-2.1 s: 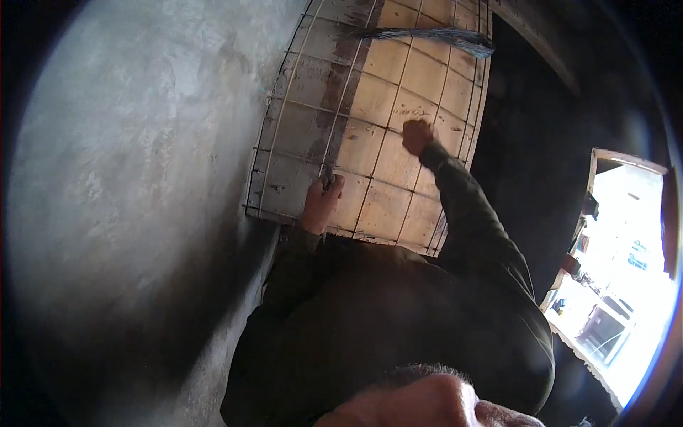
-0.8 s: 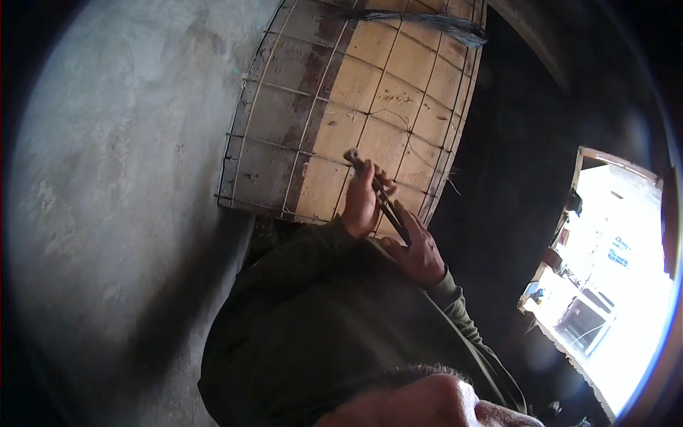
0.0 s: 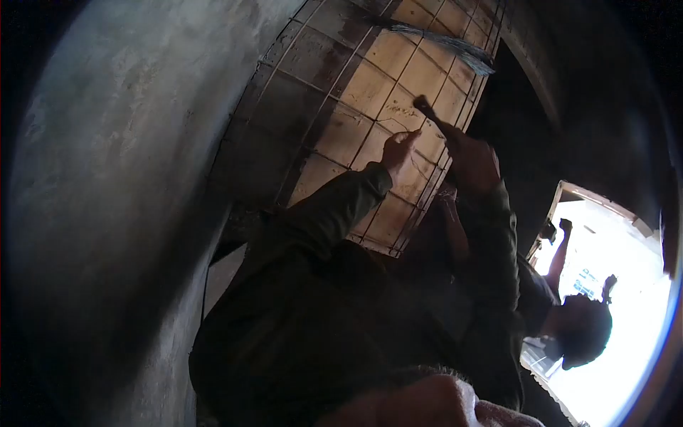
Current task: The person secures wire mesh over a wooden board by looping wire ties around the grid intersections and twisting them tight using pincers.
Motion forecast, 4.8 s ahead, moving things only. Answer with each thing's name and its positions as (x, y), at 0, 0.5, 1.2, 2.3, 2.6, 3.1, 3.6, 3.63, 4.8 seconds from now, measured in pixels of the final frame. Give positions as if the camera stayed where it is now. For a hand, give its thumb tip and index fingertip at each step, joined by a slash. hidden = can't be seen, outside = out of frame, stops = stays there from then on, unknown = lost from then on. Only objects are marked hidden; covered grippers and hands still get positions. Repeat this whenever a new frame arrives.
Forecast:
long-handled metal pincers: (443, 127) (425, 119) (424, 124) (414, 135) (413, 137) (420, 134) (425, 127) (425, 127) (402, 165)
left hand: (417, 132)/(416, 136) (410, 140)/(417, 140) (412, 142)/(419, 141) (389, 146)/(375, 118) (405, 133)/(414, 96) (411, 132)/(417, 105) (413, 128)/(419, 117) (414, 131)/(419, 115) (368, 131)/(364, 122)
right hand: (453, 145)/(446, 127) (422, 136)/(408, 105) (422, 128)/(407, 107) (406, 150)/(423, 152) (413, 157)/(424, 156) (419, 141)/(430, 129) (420, 128)/(432, 118) (422, 128)/(435, 123) (416, 200)/(415, 192)

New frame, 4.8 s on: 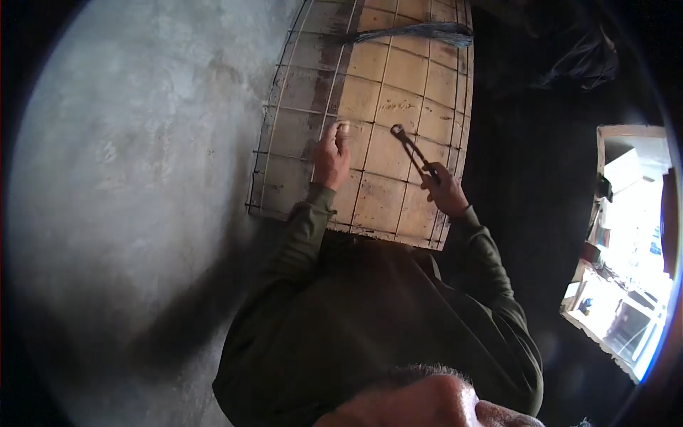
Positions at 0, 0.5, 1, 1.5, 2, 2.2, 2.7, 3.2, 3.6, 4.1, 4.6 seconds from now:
thin piece of tie wire: hidden (381, 158) (386, 187) (388, 189) (376, 187) (369, 192) (361, 189) (346, 153) (346, 103) (343, 102) (333, 112)
left hand: (346, 128)/(345, 123) (356, 160)/(353, 152) (383, 194)/(381, 188) (369, 191)/(371, 198) (361, 197)/(358, 201) (364, 198)/(359, 208) (354, 196)/(350, 194) (333, 157)/(332, 154) (306, 119)/(302, 110) (308, 114)/(311, 109) (309, 116)/(312, 110)
right hand: (424, 179)/(424, 174) (425, 186)/(436, 166) (401, 193)/(399, 188) (412, 195)/(416, 189) (401, 182)/(403, 161) (379, 200)/(377, 185) (370, 193)/(374, 191) (354, 151)/(358, 153) (354, 96)/(356, 96) (350, 100)/(351, 98) (343, 109)/(346, 107)

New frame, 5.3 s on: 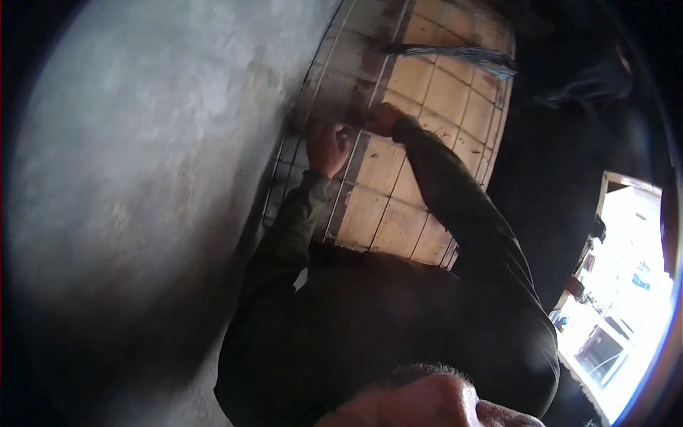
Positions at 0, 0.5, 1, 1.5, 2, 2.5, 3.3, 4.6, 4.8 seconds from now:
long-handled metal pincers: (440, 171) (440, 171) (440, 171) (440, 171) (440, 171) (440, 171) (440, 171) (445, 188) (445, 185)
thin piece of tie wire: (356, 128) (359, 131) (362, 131) (360, 132) (356, 136) (359, 130) (358, 135) (379, 143) (381, 142)
left hand: (343, 136)/(341, 129) (348, 135)/(346, 130) (349, 137)/(345, 134) (353, 136)/(348, 135) (349, 135)/(353, 141) (358, 135)/(356, 131) (358, 136)/(354, 135) (361, 134)/(360, 130) (359, 134)/(358, 127)
right hand: (364, 126)/(369, 120) (366, 124)/(372, 121) (371, 125)/(373, 122) (367, 137)/(365, 131) (359, 140)/(358, 133) (359, 133)/(364, 125) (363, 137)/(358, 131) (433, 198)/(449, 185) (435, 196)/(448, 185)

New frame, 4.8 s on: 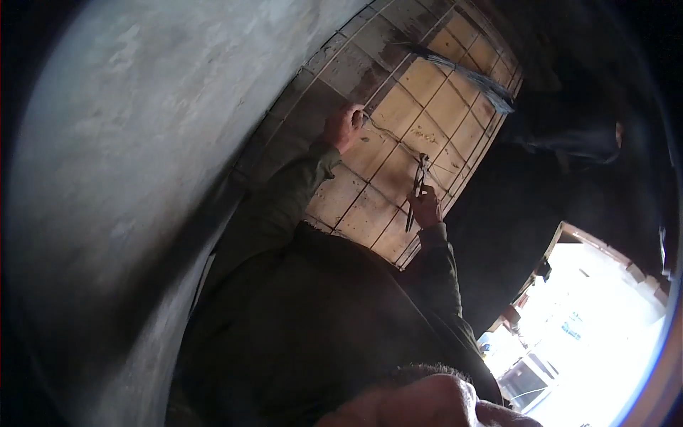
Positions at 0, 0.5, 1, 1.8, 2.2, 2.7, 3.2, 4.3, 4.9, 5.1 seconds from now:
long-handled metal pincers: (417, 188) (499, 162) (401, 107) (397, 109) (397, 112) (398, 112) (395, 114) (408, 115) stops
thin piece of tie wire: (379, 127) (374, 123) (372, 122) (364, 123) (364, 123) (364, 121) (363, 120) hidden (366, 111) (365, 111)
left hand: (361, 113)/(362, 106) (358, 115)/(358, 105) (361, 117)/(360, 112) (359, 115)/(355, 111) (357, 114)/(356, 112) (357, 116)/(356, 117) (356, 116)/(356, 115) (402, 115)/(402, 109) (398, 161)/(393, 152) (371, 133)/(366, 134)
right hand: (411, 194)/(423, 188) (495, 174)/(494, 164) (416, 115)/(400, 96) (406, 111)/(389, 93) (408, 112)/(393, 102) (406, 113)/(395, 98) (403, 115)/(407, 110) (406, 123)/(418, 110) (408, 124)/(422, 122) (410, 124)/(423, 120)

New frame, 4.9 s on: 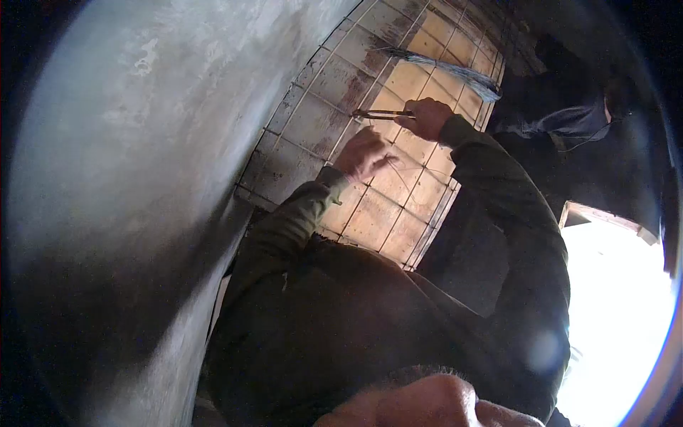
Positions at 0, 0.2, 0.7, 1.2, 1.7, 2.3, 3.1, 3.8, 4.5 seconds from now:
left hand: (393, 158)/(387, 151) (363, 135)/(359, 137) (384, 115)/(379, 104) (405, 118)/(393, 95) (403, 118)/(395, 103) (402, 114)/(393, 106) (405, 120)/(395, 104) (399, 118)/(393, 100) (396, 113)/(390, 104)
right hand: (397, 122)/(410, 118) (399, 121)/(411, 117) (390, 131)/(404, 132) (393, 110)/(411, 127) (393, 117)/(400, 105) (408, 114)/(406, 100) (396, 116)/(414, 114) (404, 116)/(419, 114) (404, 110)/(417, 101)

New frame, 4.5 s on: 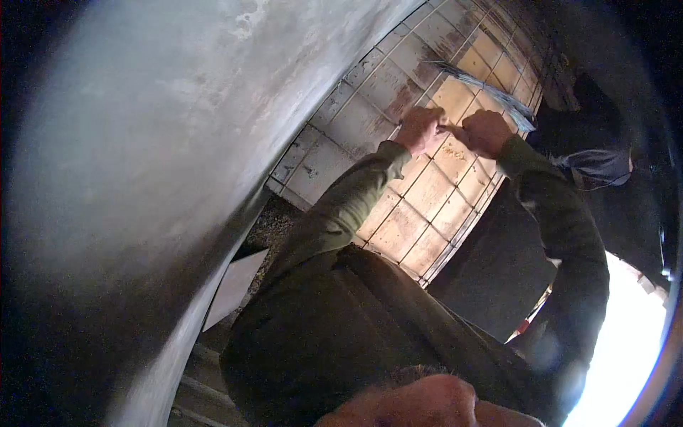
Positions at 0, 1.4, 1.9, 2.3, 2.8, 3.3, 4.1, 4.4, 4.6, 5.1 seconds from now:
long-handled metal pincers: (443, 128) (445, 135) (445, 142) (445, 145) (443, 138) (443, 145) stops
left hand: (444, 132)/(440, 122) (450, 136)/(446, 123) (447, 143)/(447, 129) (445, 148)/(450, 130) (441, 144)/(446, 121) (441, 148)/(451, 128) (422, 125)/(432, 130) (424, 126)/(429, 128) (424, 122)/(429, 124) (421, 126)/(427, 126)
right hand: (456, 132)/(468, 125) (456, 137)/(469, 140) (461, 148)/(468, 148) (459, 147)/(473, 153) (461, 151)/(466, 139) (460, 157)/(469, 158) (458, 169)/(460, 156) (455, 163)/(468, 158) (461, 149)/(467, 162) (464, 153)/(469, 172)

